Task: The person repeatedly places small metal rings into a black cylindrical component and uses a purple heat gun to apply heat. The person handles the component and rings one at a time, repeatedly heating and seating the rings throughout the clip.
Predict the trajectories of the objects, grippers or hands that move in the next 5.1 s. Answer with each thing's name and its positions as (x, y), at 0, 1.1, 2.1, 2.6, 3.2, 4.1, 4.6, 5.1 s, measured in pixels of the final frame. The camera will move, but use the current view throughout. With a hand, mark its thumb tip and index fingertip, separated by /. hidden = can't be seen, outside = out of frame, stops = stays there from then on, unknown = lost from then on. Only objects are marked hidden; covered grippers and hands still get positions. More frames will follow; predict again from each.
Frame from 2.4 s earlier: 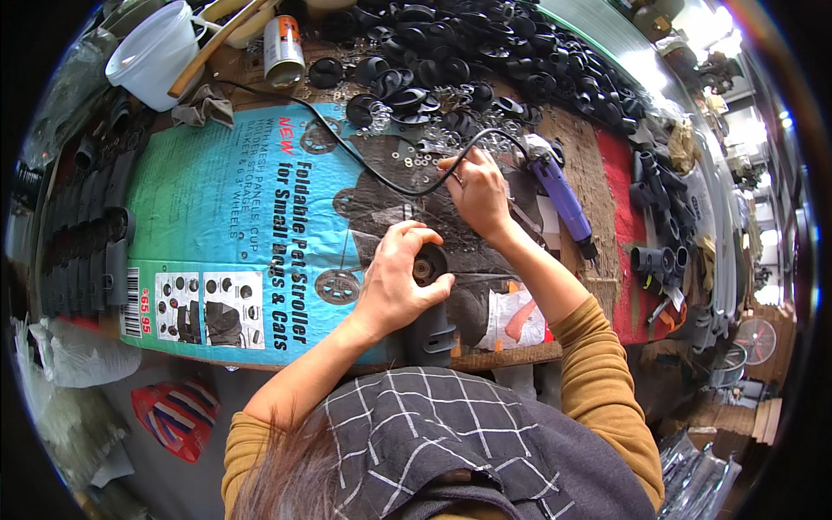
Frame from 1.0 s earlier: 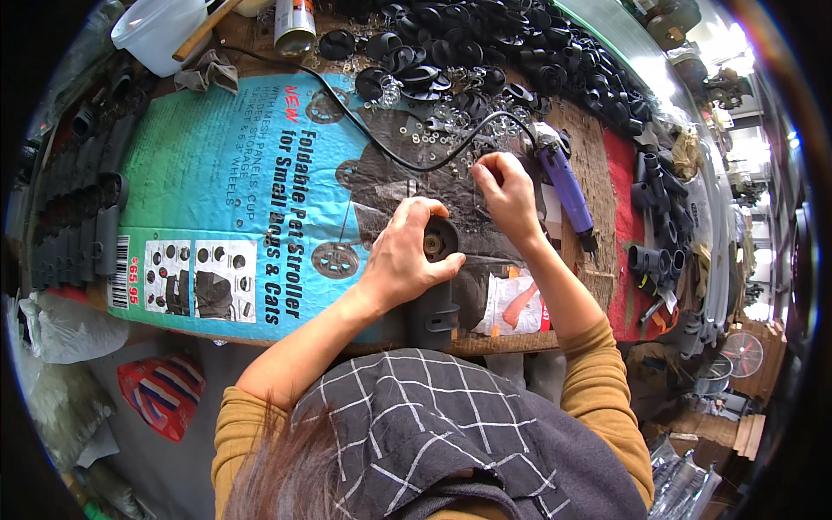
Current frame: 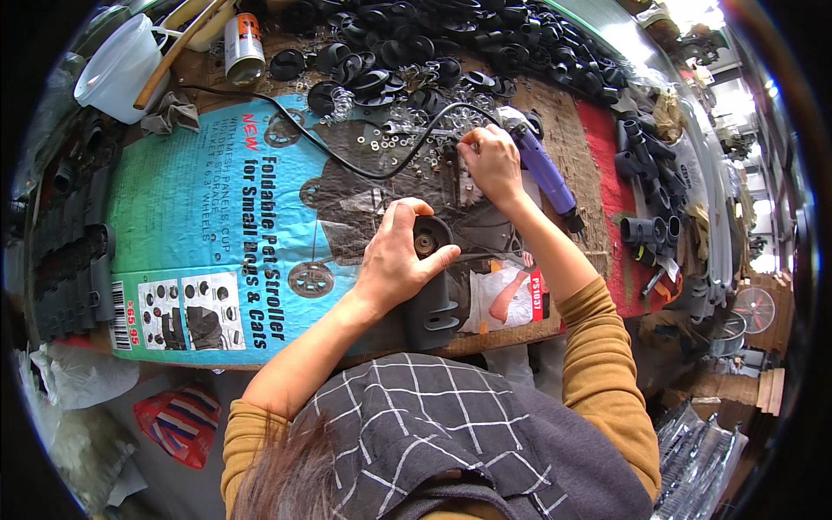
purple electric tool: (545, 173) (584, 172) (602, 239) (570, 266) (558, 253) (498, 152) (517, 166) (517, 166)
black cylindrical housing: (430, 286) (431, 288) (432, 293) (434, 298) (436, 291) (429, 287) (605, 174) hidden
left hand: (454, 251)/(424, 209) (445, 248)/(436, 242) (443, 249)/(443, 235) (442, 252)/(432, 238) (440, 247)/(437, 209) (437, 236)/(433, 210) (517, 220)/(495, 171) (153, 224)/(136, 222)
right hand: (460, 147)/(466, 147) (545, 182)/(580, 152) (609, 264)/(579, 176) (555, 296)/(530, 179) (534, 292)/(491, 196) (495, 172)/(524, 147) (618, 163)/(605, 163) (613, 153)/(609, 146)

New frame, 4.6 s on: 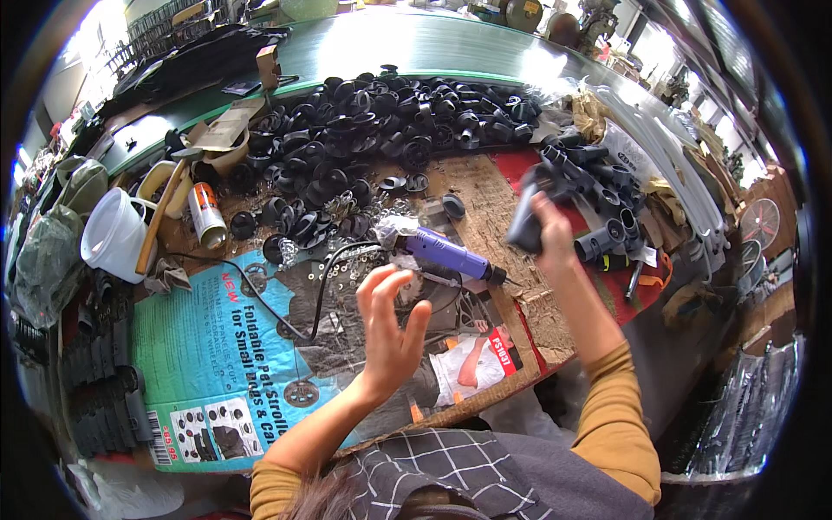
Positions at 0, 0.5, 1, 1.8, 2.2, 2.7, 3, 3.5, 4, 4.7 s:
black cylindrical housing: (134, 406) (134, 406) (179, 380) (387, 375) (386, 376) (394, 377) (395, 379) (393, 373) (386, 365) (386, 393)
black round joint cap: hidden hidden hidden hidden hidden hidden hidden hidden (420, 153) (402, 348)
coiled metal spring ring: hidden hidden hidden (374, 199) (388, 303) (386, 340) (386, 339) (387, 342) (387, 342) hidden
left hand: (429, 304)/(403, 272) (173, 366)/(159, 364) (191, 388)/(174, 372) (371, 327)/(347, 299) (389, 340)/(363, 307) (399, 367)/(365, 319) (399, 370)/(374, 326) (401, 373)/(367, 319) (401, 375)/(357, 317) (385, 334)/(387, 318)
right hand: (537, 199)/(528, 204) (543, 186)/(538, 181) (486, 204)/(484, 202) (384, 186)/(382, 191) (385, 316)/(382, 298) (391, 343)/(383, 333) (394, 344)/(386, 331) (407, 267)/(411, 250) (410, 170)/(427, 138) (426, 355)/(405, 328)

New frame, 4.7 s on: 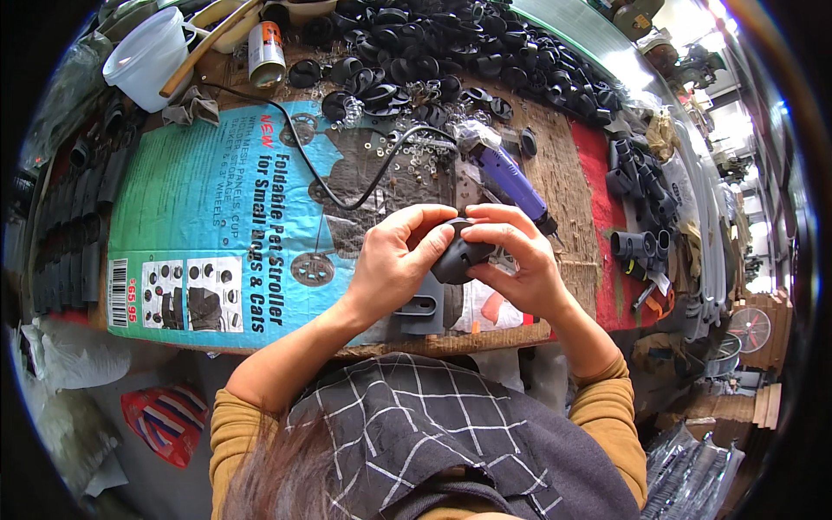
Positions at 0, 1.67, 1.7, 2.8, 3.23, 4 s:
black cylindrical housing: (420, 296) (446, 298) (449, 297) (406, 290) stops
black round joint cap: (456, 252) (468, 249) (468, 251) (402, 244) stops
left hand: (447, 230)/(448, 216) (471, 260)/(465, 228) (472, 267)/(462, 231) (424, 261)/(405, 219) (427, 261)/(403, 214) (429, 261)/(399, 216)
right hand: (475, 270)/(472, 232) (459, 296)/(450, 239) (458, 298)/(452, 242) (422, 178)/(425, 176) (416, 208)/(420, 205) (443, 172)/(443, 167)

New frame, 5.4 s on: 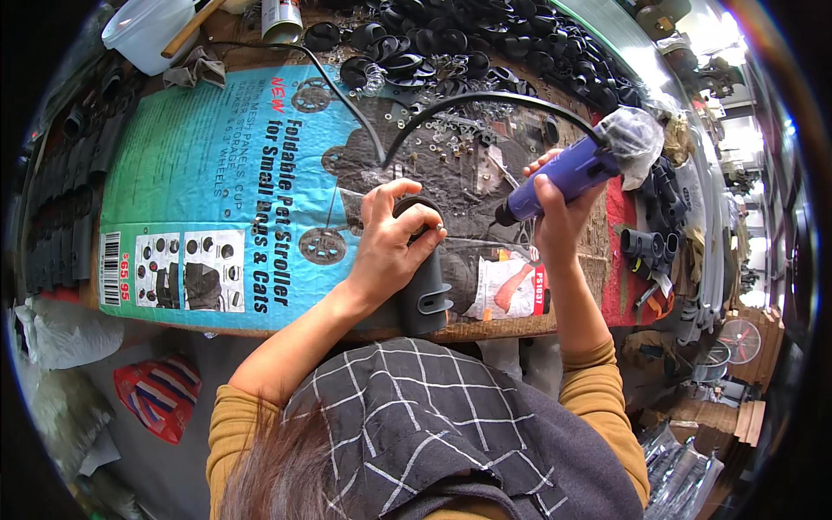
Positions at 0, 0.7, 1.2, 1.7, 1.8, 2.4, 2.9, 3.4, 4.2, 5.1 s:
purple electric tool: (572, 172) (605, 216) (585, 245) (569, 230) (564, 229) (553, 209) (511, 140) (529, 161) stops
black cylindrical housing: (422, 276) (423, 276) (424, 279) (425, 282) (423, 280) (419, 280) (420, 272) (630, 180) hidden hidden
black cylindrical housing: hidden hidden hidden hidden hidden hidden (78, 249) (78, 249) (78, 249) (243, 195)
black round joint cap: (419, 214) (419, 215) (421, 214) (423, 219) (422, 218) (423, 218) (423, 223) (651, 164) hidden hidden
left hand: (440, 235)/(435, 227) (442, 235)/(437, 225) (439, 238)/(430, 223) (433, 237)/(427, 200) (436, 234)/(426, 191) (426, 229)/(428, 193) (429, 218)/(427, 195) (520, 198)/(505, 157) (210, 165)/(197, 157) (255, 214)/(234, 174)
right hand: (540, 170)/(577, 146) (628, 234)/(605, 153) (592, 273)/(528, 192) (540, 267)/(525, 152) (532, 265)/(515, 152) (518, 261)/(492, 142) (511, 161)/(536, 142) (650, 174)/(635, 170) (513, 26)/(536, 27) (488, 90)/(493, 89)

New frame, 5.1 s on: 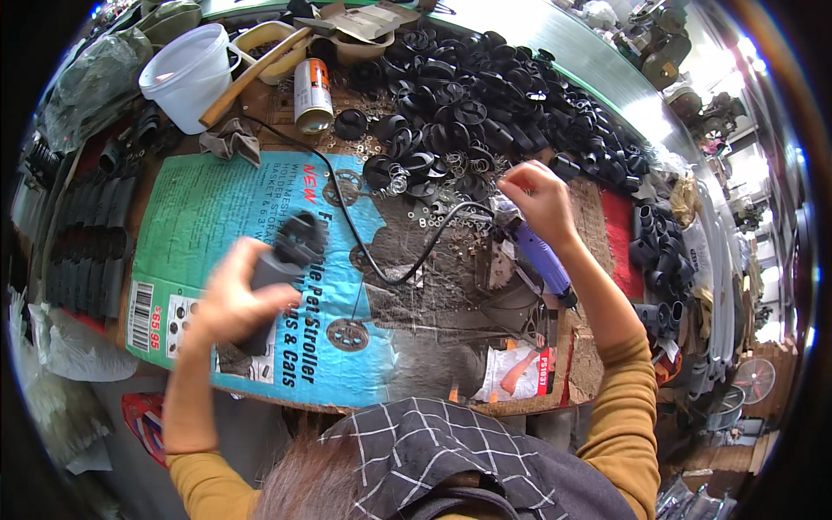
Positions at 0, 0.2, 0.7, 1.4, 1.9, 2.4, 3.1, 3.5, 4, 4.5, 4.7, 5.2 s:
black cylindrical housing: (277, 279) (433, 351) (442, 352) (448, 351) (453, 348) (455, 350) (448, 347) (445, 351) (443, 351) (450, 366) (471, 377) (443, 360)
black round joint cap: hidden hidden hidden (562, 168) (553, 161) (554, 161) (512, 320) (461, 311) (454, 308) (473, 324) (483, 340) (452, 324)
coiled metal spring ring: hidden (455, 159) (470, 315) (465, 313) (465, 313) (465, 313) (465, 313) hidden hidden hidden hidden hidden
left hand: (289, 301)/(268, 257) (449, 358)/(411, 294) (459, 344)/(438, 283) (456, 349)/(430, 294) (467, 338)/(449, 286) (473, 322)/(459, 280) (458, 347)/(439, 282) (452, 344)/(438, 284) (454, 322)/(437, 297) (481, 315)/(462, 301) (494, 360)/(477, 313) (466, 351)/(454, 306)
right hand: (503, 187)/(507, 185) (454, 161)/(456, 154) (474, 314)/(480, 296) (556, 177)/(565, 175) (566, 176)/(571, 176) (542, 177)/(570, 154) (511, 327)/(525, 309) (468, 323)/(469, 295) (455, 323)/(460, 296) (468, 350)/(480, 298) (471, 379)/(476, 328) (461, 337)/(467, 321)

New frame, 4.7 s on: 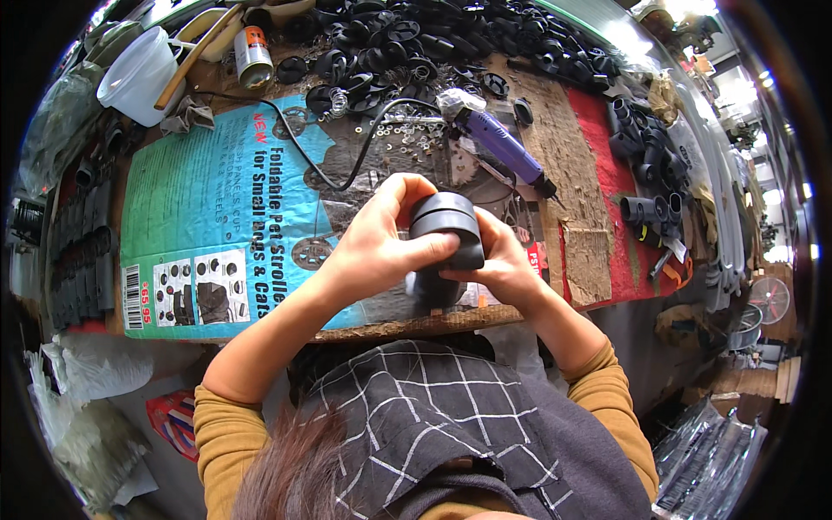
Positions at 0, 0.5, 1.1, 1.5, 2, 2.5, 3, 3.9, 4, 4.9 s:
purple electric tool: (502, 147) (502, 147) (502, 147) (502, 147) (502, 147) (502, 147) (487, 133) (554, 171) (549, 169) (509, 191)
black cylindrical housing: (439, 270) (410, 260) (400, 267) (394, 271) (399, 269) (410, 262) (414, 267) stops
black round joint cap: (446, 227) (413, 221) (400, 225) (393, 226) (396, 223) (408, 217) (408, 212) stops
left hand: (457, 243)/(433, 200) (431, 245)/(409, 199) unknown
right hand: (442, 274)/(438, 219) (429, 236)/(429, 216) (409, 152)/(412, 149) (403, 205)/(407, 201) (438, 169)/(440, 168) (431, 138)/(437, 132) (485, 154)/(501, 122) (628, 203)/(535, 129) (625, 202)/(520, 135) (529, 224)/(485, 126)

